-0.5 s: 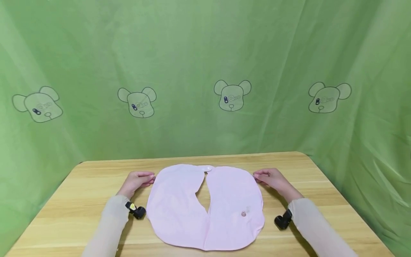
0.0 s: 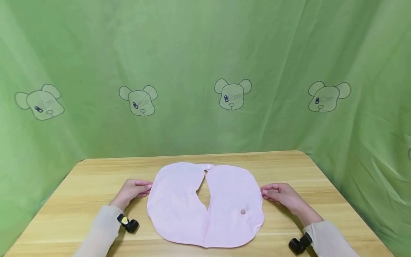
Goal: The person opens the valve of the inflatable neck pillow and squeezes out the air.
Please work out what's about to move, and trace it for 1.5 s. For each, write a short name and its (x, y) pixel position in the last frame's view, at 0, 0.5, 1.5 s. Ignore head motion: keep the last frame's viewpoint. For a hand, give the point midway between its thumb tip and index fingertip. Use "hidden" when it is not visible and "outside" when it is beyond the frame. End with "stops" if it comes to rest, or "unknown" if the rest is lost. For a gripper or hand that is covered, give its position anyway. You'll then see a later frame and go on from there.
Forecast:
left hand: (163, 185) (160, 203) (159, 210)
right hand: (271, 190) (271, 206) (269, 207)

